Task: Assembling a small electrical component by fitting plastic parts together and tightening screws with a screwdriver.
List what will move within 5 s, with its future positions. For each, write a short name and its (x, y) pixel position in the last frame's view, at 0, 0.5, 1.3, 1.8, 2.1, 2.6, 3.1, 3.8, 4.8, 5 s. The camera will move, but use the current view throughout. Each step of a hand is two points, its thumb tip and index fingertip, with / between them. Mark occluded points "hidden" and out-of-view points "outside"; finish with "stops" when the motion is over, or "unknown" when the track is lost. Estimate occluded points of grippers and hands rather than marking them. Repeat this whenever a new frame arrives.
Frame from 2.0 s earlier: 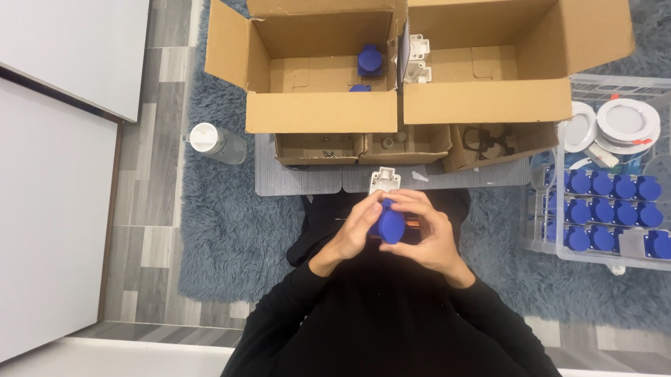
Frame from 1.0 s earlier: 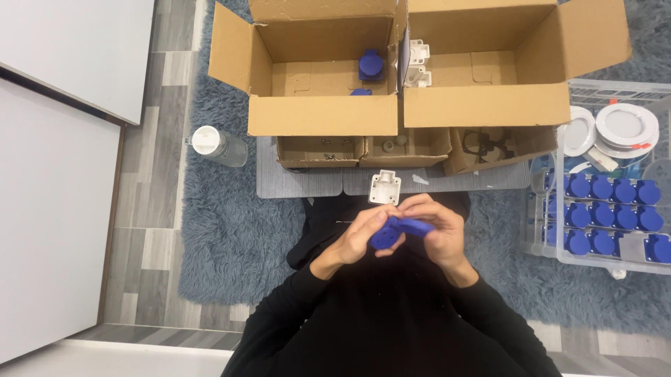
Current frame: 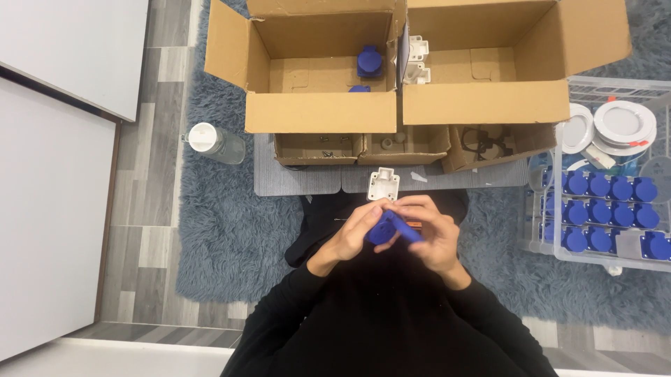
blue socket with hinged lid: (386, 227) (385, 222) (380, 210) stops
left hand: (378, 207)/(401, 225) (376, 207)/(402, 206) (385, 228)/(384, 187) (383, 223)/(384, 189) (381, 222)/(382, 184) (375, 215)/(381, 187) (388, 226)/(383, 184) (385, 228)/(381, 186) (378, 220)/(380, 189) (383, 224)/(383, 192)
right hand: (410, 253)/(397, 211) (370, 240)/(390, 202) (390, 222)/(393, 200) (399, 213)/(399, 187) (397, 215)/(401, 191) (393, 219)/(393, 202) (400, 216)/(403, 194) (402, 214)/(400, 194) (395, 219)/(394, 205) (400, 215)/(397, 192)

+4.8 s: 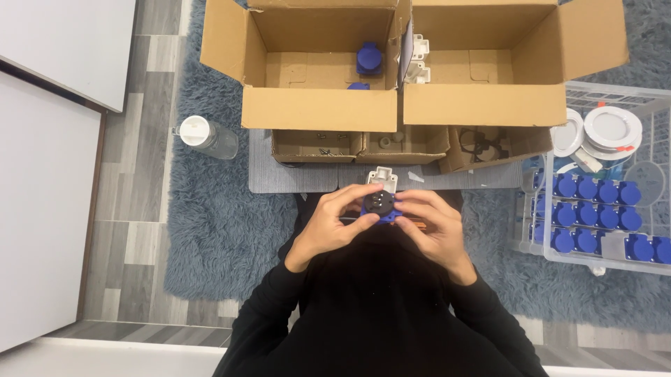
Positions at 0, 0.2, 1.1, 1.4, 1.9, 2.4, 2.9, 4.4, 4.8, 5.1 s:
blue socket with hinged lid: (380, 206) (382, 206) (382, 205) (379, 207) (346, 185) (304, 47) (334, 87) stops
white plastic socket housing: (382, 179) (382, 179) (382, 179) (382, 179) (382, 179) (382, 179) (377, 179) (380, 198) (377, 197) (379, 202)
left hand: (379, 218)/(381, 187) (383, 222)/(385, 190) (383, 225)/(388, 203) (384, 225)/(387, 187) (365, 193)/(366, 166) (313, 58)/(304, 24) (324, 107)/(321, 80) (376, 219)/(370, 172) (377, 222)/(374, 181) (380, 230)/(377, 180)
right hand: (395, 218)/(395, 204) (400, 213)/(398, 190) (397, 211)/(396, 191) (390, 217)/(393, 196) (391, 218)/(390, 203) (389, 215)/(388, 203) (379, 204)/(381, 180) (382, 221)/(397, 182) (383, 225)/(394, 182) (390, 219)/(395, 179)

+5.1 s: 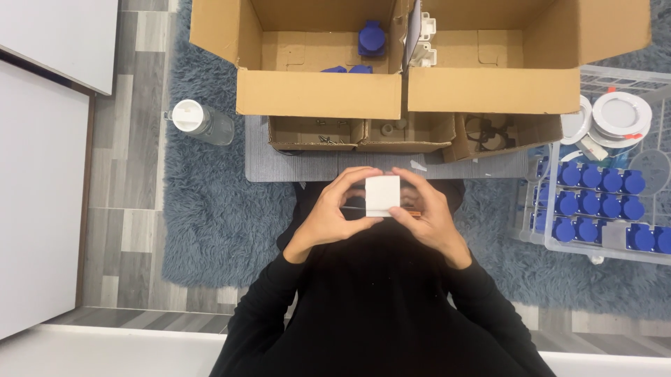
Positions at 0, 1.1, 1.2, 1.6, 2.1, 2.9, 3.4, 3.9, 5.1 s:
right hand: (391, 209)/(397, 168) (384, 218)/(389, 181) (383, 219)/(388, 181) (394, 205)/(389, 168) (395, 211)/(393, 160) (382, 219)/(387, 174) (385, 216)/(392, 169) (383, 213)/(390, 164) (380, 215)/(394, 166)

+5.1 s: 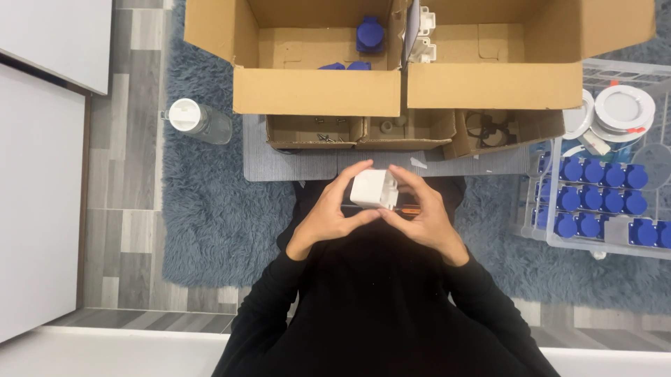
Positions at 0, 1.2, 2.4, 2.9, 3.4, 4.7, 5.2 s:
white plastic socket housing: (374, 188) (369, 175) (374, 174) (374, 169) (365, 169) (369, 173) (374, 173)
small white sticker scrap: (418, 162) (412, 162) (405, 173) (384, 164) hidden hidden hidden
left hand: (381, 218)/(371, 161) (380, 189)/(366, 156) (384, 192)/(371, 157) (384, 185)/(372, 151) (381, 185)/(368, 152) (378, 190)/(367, 159) (379, 190)/(367, 159)
right hand: (379, 213)/(393, 164) (413, 177)/(409, 166) (408, 175)/(410, 172) (392, 169)/(386, 164) (376, 159)/(370, 155) (382, 167)/(375, 166) (389, 184)/(383, 182)

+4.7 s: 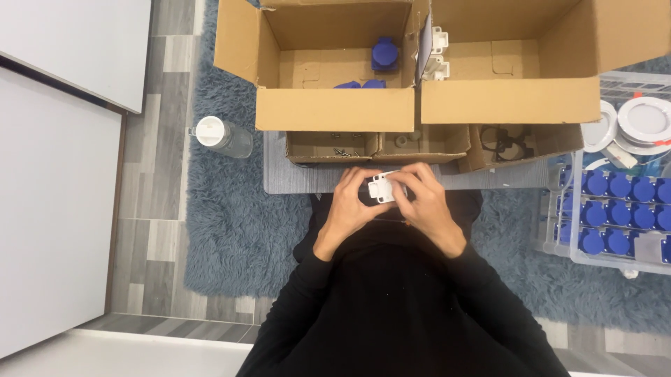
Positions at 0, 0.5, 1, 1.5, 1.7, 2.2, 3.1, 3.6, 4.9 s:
white plastic socket housing: (383, 187) (387, 187) (388, 187) (389, 186) (391, 181) stops
left hand: (392, 204)/(381, 174) (393, 204)/(381, 173) (392, 206)/(381, 173) (394, 203)/(383, 172) (395, 197)/(382, 165) (401, 210)/(395, 211) (395, 197)/(387, 202) (398, 206)/(388, 214) (385, 200)/(387, 205)
right hand: (395, 181)/(389, 180) (403, 198)/(397, 196) (405, 196)/(399, 193) (403, 197)/(396, 194) (407, 196)/(399, 192) stops

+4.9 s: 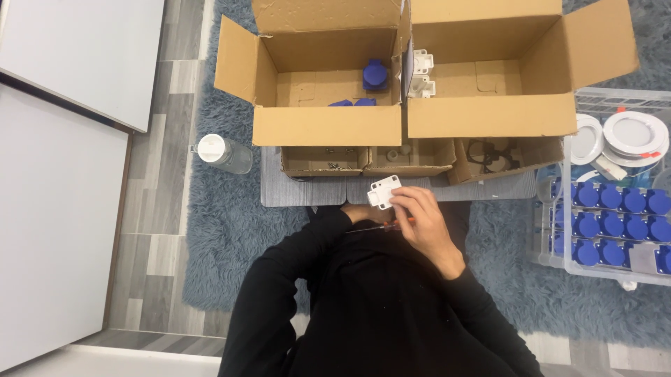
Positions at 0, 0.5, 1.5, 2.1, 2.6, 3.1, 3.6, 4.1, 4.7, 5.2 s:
left hand: (383, 213)/(384, 218) (392, 213)/(386, 202) (384, 208)/(370, 199) (385, 210)/(375, 220) (388, 209)/(387, 205) (379, 223)/(371, 222) (395, 205)/(391, 213) (397, 214)/(387, 212) (385, 215)/(383, 201) (398, 207)/(385, 177)
right hand: (393, 204)/(390, 200) (392, 203)/(388, 199) (392, 203)/(389, 199) (393, 201)/(389, 197) (393, 200)/(389, 197) (393, 200)/(389, 197) (393, 201)/(389, 197) (392, 201)/(387, 197) (407, 195)/(405, 188) (413, 191)/(407, 187)

